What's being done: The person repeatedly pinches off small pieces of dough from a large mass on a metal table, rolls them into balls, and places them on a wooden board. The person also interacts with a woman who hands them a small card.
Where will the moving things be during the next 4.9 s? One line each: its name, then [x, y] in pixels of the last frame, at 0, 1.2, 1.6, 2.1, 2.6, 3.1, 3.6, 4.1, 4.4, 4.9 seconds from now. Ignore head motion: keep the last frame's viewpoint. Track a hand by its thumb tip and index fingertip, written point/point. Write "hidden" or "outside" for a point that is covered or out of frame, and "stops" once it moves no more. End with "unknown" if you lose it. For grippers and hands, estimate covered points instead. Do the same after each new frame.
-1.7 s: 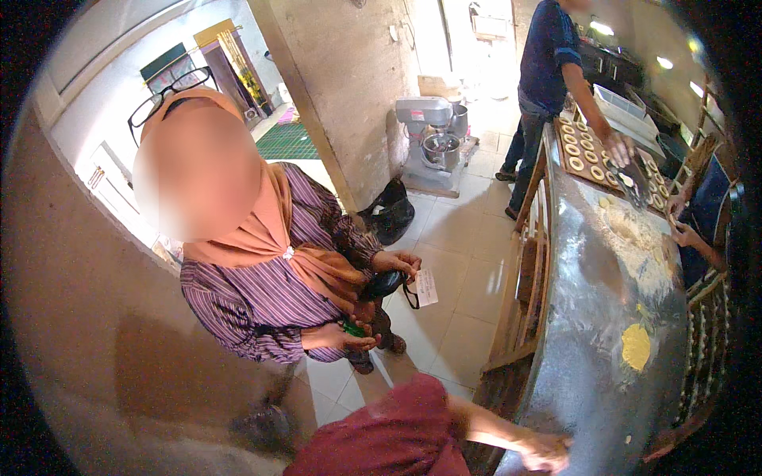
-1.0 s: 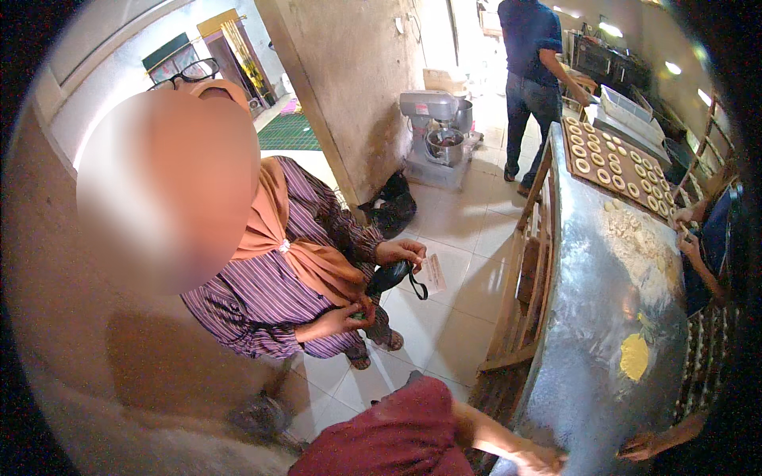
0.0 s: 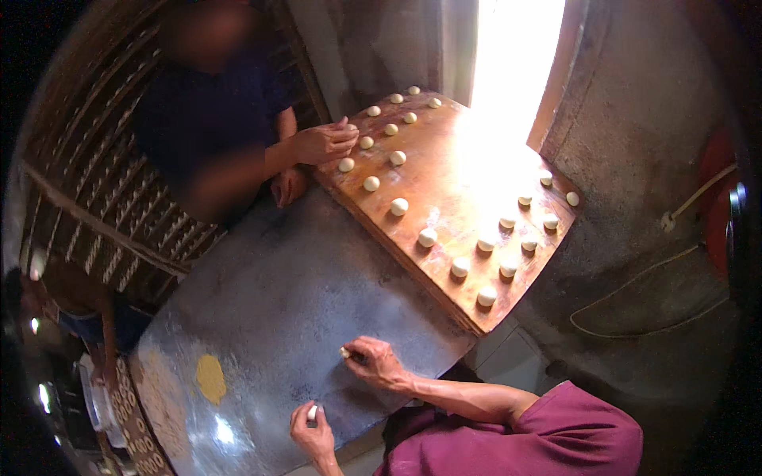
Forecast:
small pale dough piece: [312, 413] hidden outside [280, 458] [241, 396] stops
left hand: [323, 412]/[308, 402] outside outside [252, 410]/[239, 404] [337, 436]/[322, 441] outside outside outside outside outside
right hand: [347, 358]/[345, 350] [294, 440]/[264, 418] [293, 329]/[289, 320] [325, 401]/[308, 375] [266, 349]/[259, 343] [323, 467]/[318, 467] [401, 465]/[404, 457] outside outside outside

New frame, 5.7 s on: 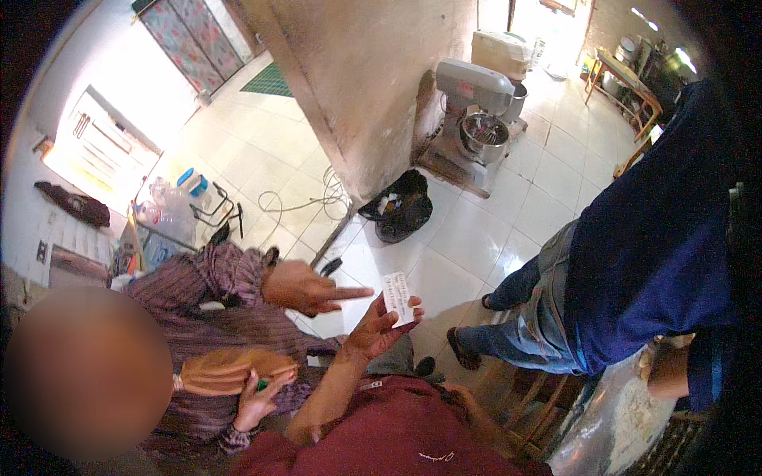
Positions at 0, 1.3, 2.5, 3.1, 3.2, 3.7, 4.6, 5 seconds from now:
small white handwritten card: [398, 299] [244, 148] [236, 201] [230, 199] [231, 200] [228, 196] hidden hidden
left hand: [391, 315]/[403, 289] [301, 163]/[257, 160] [232, 228]/[236, 201] [226, 228]/[233, 198] [226, 228]/[234, 198] [217, 227]/[230, 193] [265, 186]/[276, 172] [362, 126]/[380, 127]
right hand: [437, 380]/[438, 384] [441, 255]/[447, 257] [276, 238]/[250, 214] [266, 238]/[247, 215] [266, 238]/[247, 215] [271, 242]/[244, 217] [417, 249]/[420, 247] [468, 237]/[470, 241]

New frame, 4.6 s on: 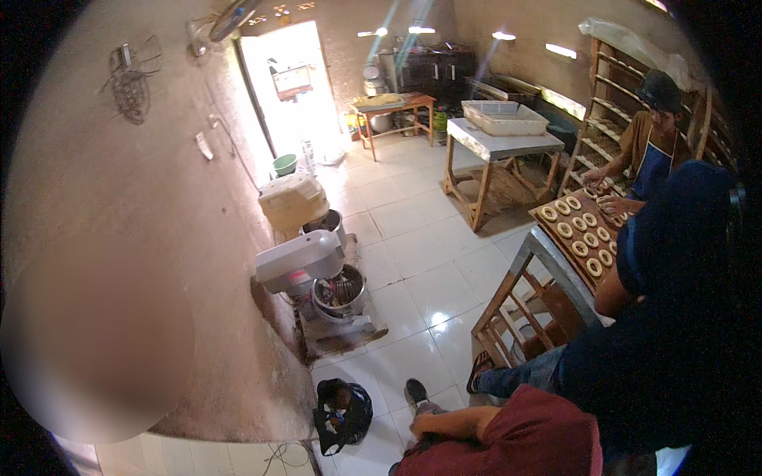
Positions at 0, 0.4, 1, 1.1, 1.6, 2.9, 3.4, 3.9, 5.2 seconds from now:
left hand: outside [282, 429]/[299, 417] [322, 333]/[334, 331] [326, 327]/[336, 326] [347, 288]/[352, 291] [361, 159]/[360, 164] [361, 108]/[361, 111] [361, 99]/[362, 101] [361, 88]/[360, 90]
right hand: [409, 439]/[406, 432] [428, 388]/[429, 386] [443, 343]/[446, 344] [442, 340]/[445, 342] [413, 293]/[411, 290] [414, 146]/[414, 149] [400, 87]/[400, 87] [400, 60]/[402, 58] [396, 54]/[396, 51]

